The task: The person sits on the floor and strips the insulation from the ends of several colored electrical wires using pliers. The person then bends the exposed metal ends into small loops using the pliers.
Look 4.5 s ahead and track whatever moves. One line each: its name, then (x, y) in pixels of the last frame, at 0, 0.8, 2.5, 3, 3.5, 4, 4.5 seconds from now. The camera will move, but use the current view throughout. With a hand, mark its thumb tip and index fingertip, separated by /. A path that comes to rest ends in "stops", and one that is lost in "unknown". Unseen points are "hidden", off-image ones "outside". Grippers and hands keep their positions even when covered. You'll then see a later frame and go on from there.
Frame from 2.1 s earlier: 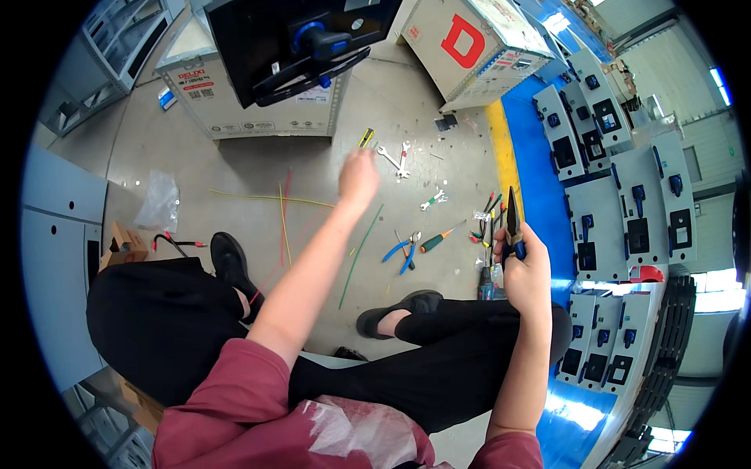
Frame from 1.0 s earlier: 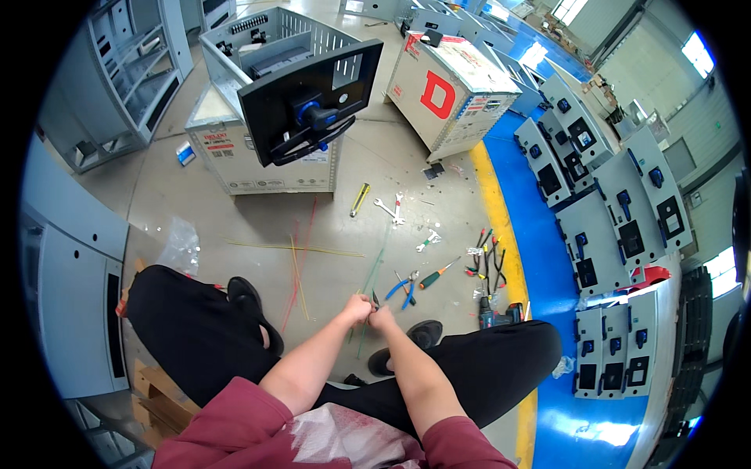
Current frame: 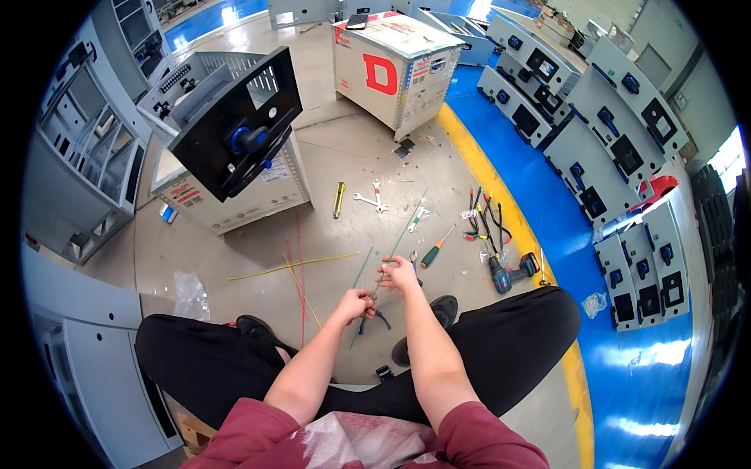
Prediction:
green insulated wire: (397, 246) (397, 250) (316, 231) (327, 215) (281, 171) (259, 225) (211, 243)
diagonal cutters with bright blue handles: (413, 263) (413, 263) (385, 214) (406, 180) (369, 134) (374, 218) (363, 229)
left hand: (372, 303)/(376, 298) (361, 308)/(366, 303) (359, 178)/(381, 192) (313, 232)/(326, 223) (270, 185)/(281, 172) (297, 215)/(306, 202) (297, 234)/(298, 220)
right hand: (382, 266)/(382, 258) (386, 258)/(394, 244) (383, 206)/(381, 210) (386, 181)/(376, 186) (356, 131)/(343, 136) (365, 238)/(369, 181) (351, 246)/(350, 192)

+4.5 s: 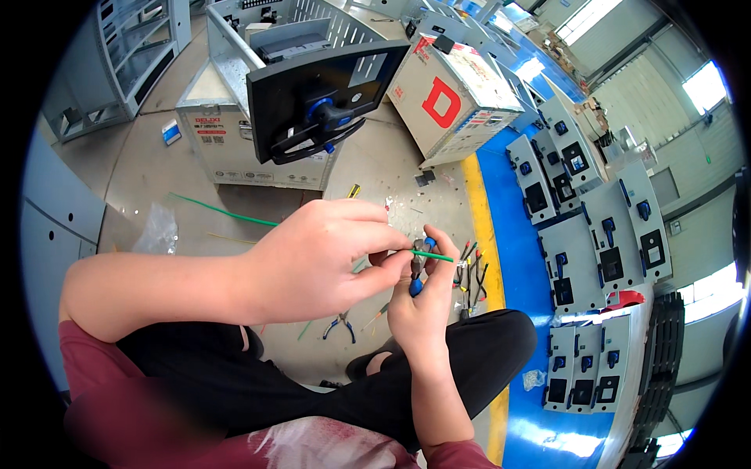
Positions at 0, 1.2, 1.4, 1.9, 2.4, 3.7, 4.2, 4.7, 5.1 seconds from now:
green insulated wire: (277, 225) (252, 266) (269, 253) (246, 261) (265, 216) (294, 237) (351, 231) (417, 223) (409, 220)
needle-nose pliers with dark blue handles: (340, 321) (340, 321) (340, 321) (340, 321) (340, 321) (330, 318) (381, 233) (449, 245) (447, 249)
diagonal cutters with bright blue handles: (419, 264) (427, 273) (430, 269) (438, 278) (434, 236) (384, 305) stops
left hand: (396, 263)/(405, 250) (396, 297)/(406, 286) (386, 301)/(401, 292) (365, 331)/(384, 323) (402, 310)/(359, 277) (344, 168)/(346, 176) (385, 205)/(399, 200) (400, 236)/(417, 223) (391, 234)/(409, 219)
right hand: (400, 275)/(430, 229) (402, 260)/(427, 250) (411, 246)/(431, 237) (416, 224)/(447, 234) (417, 199)/(457, 195) (321, 328)/(342, 326) (362, 252)/(355, 238) (435, 268)/(441, 241) (436, 272)/(442, 247)

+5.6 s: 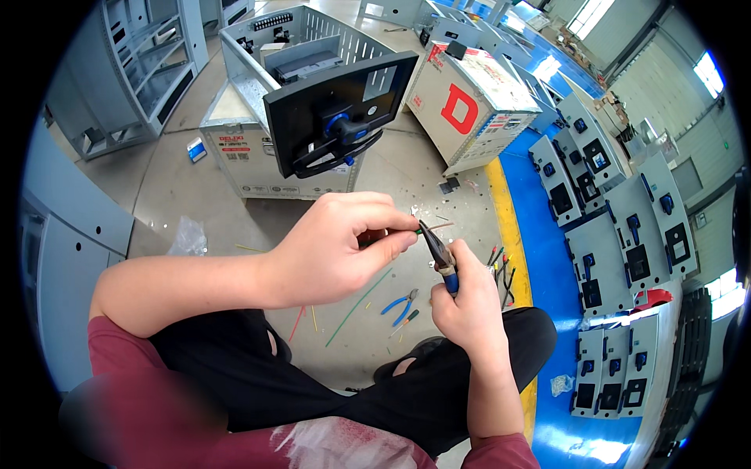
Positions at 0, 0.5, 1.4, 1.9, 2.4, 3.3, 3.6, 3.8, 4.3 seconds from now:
green insulated wire: (413, 231) (277, 244) (312, 210) (318, 202) (320, 206) (401, 214) (307, 226) (306, 244) (302, 267)
needle-nose pliers with dark blue handles: (441, 257) (437, 310) (419, 294) (405, 314) (412, 301) (429, 240) (458, 256) (464, 311) (433, 327)
left hand: (401, 244)/(412, 232) (392, 286)/(416, 272) (390, 273)/(405, 262) (385, 270)/(409, 253) (397, 273)/(418, 252) (397, 228)/(401, 222) (404, 244)/(424, 230) (400, 272)/(436, 252) (401, 295)/(438, 273)
right hand: (443, 286)/(446, 265) (437, 338)/(427, 321) (415, 325)/(398, 303) (401, 331)/(391, 312) (405, 325)/(398, 305) (426, 265)/(434, 241) (439, 284)/(433, 266) (465, 352)/(438, 338) (458, 368)/(429, 370)

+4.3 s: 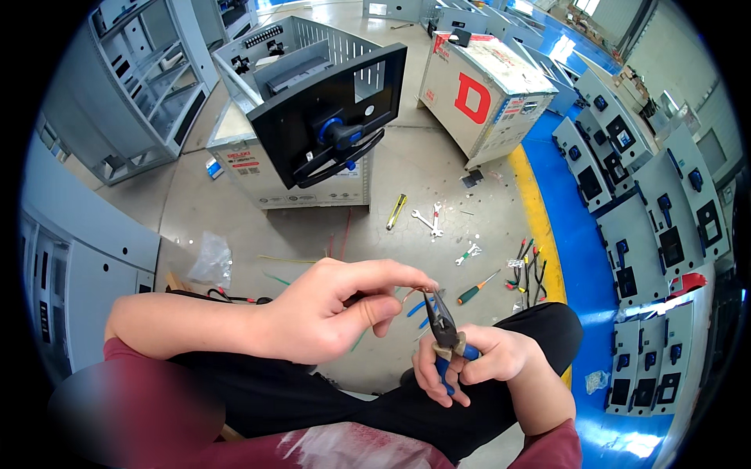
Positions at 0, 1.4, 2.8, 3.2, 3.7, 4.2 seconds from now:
green insulated wire: (285, 283) (280, 288) (238, 334) (473, 249) (437, 237) (418, 252)
needle-nose pliers with dark blue handles: (445, 334) (467, 355) (536, 284) (508, 261) (483, 267) (450, 267)
left hand: (391, 307)/(431, 283) (406, 338)/(418, 321) (477, 377)/(504, 359) (460, 270)/(478, 255) (427, 252)/(431, 242) (414, 263)/(415, 257)
right hand: (462, 383)/(430, 384) (450, 382)/(442, 377) (545, 266)/(552, 252) (490, 298)/(466, 261) (485, 306)/(455, 281) (482, 300)/(455, 280)

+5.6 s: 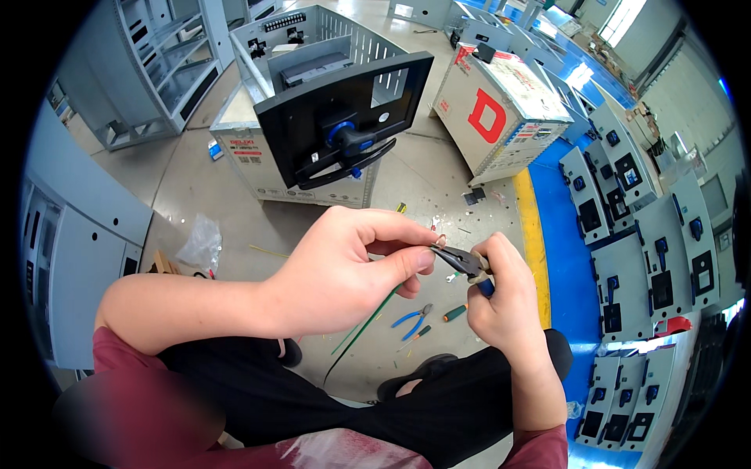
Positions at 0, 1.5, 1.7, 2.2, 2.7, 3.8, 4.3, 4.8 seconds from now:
green insulated wire: (373, 314) (383, 286) (360, 287) (353, 303) (338, 295) (316, 280) (317, 277) (309, 272)
needle-nose pliers with dark blue handles: (469, 265) (401, 325) (356, 337) (362, 355) stops
diagonal cutters with bright blue handles: (414, 319) (414, 319) (414, 319) (414, 319) (431, 270) (394, 318) (373, 284) (360, 268)
left hand: (425, 259)/(438, 250) (431, 213)/(431, 208) (388, 218)/(392, 213) (364, 252)/(367, 242) (341, 247)/(349, 239) (328, 239)/(330, 223) (332, 250)/(334, 231) (327, 248)/(329, 231)
right hand: (479, 287)/(477, 260) (404, 336)/(412, 322) (367, 337)/(384, 326) (397, 322)/(416, 331) (406, 258)/(400, 257) (344, 277)/(354, 242) (341, 275)/(368, 225) (340, 269)/(367, 219)

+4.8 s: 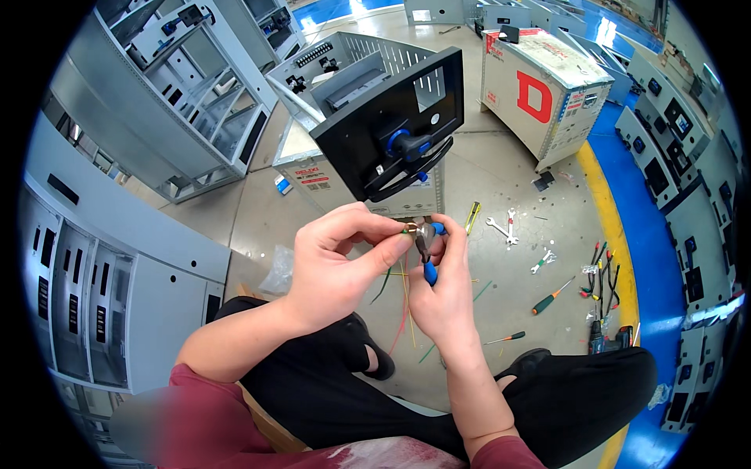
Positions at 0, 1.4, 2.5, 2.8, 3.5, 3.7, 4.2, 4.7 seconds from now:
green insulated wire: (388, 272) (415, 282) (410, 261) (391, 252) (335, 220) (335, 235) (354, 237) (283, 276)
needle-nose pliers with dark blue handles: (451, 353) (451, 353) (448, 339) (463, 286) (495, 208) (488, 216) (503, 227) (523, 248)
diagonal cutters with bright blue handles: (428, 246) (446, 247) (503, 324) stops
left hand: (403, 246)/(402, 230) (429, 253)/(428, 245) (400, 195)/(401, 183) (387, 212)/(394, 197) (374, 219)/(385, 185) (384, 233)/(399, 202) (397, 238)/(411, 211) (400, 271)/(418, 240)
right hand: (420, 270)/(440, 217) (425, 255)/(441, 245) (448, 350)/(461, 344) (452, 297)/(449, 289) (506, 229)/(473, 194) (502, 233)/(471, 202) (507, 243)/(489, 215) (503, 250)/(491, 223)

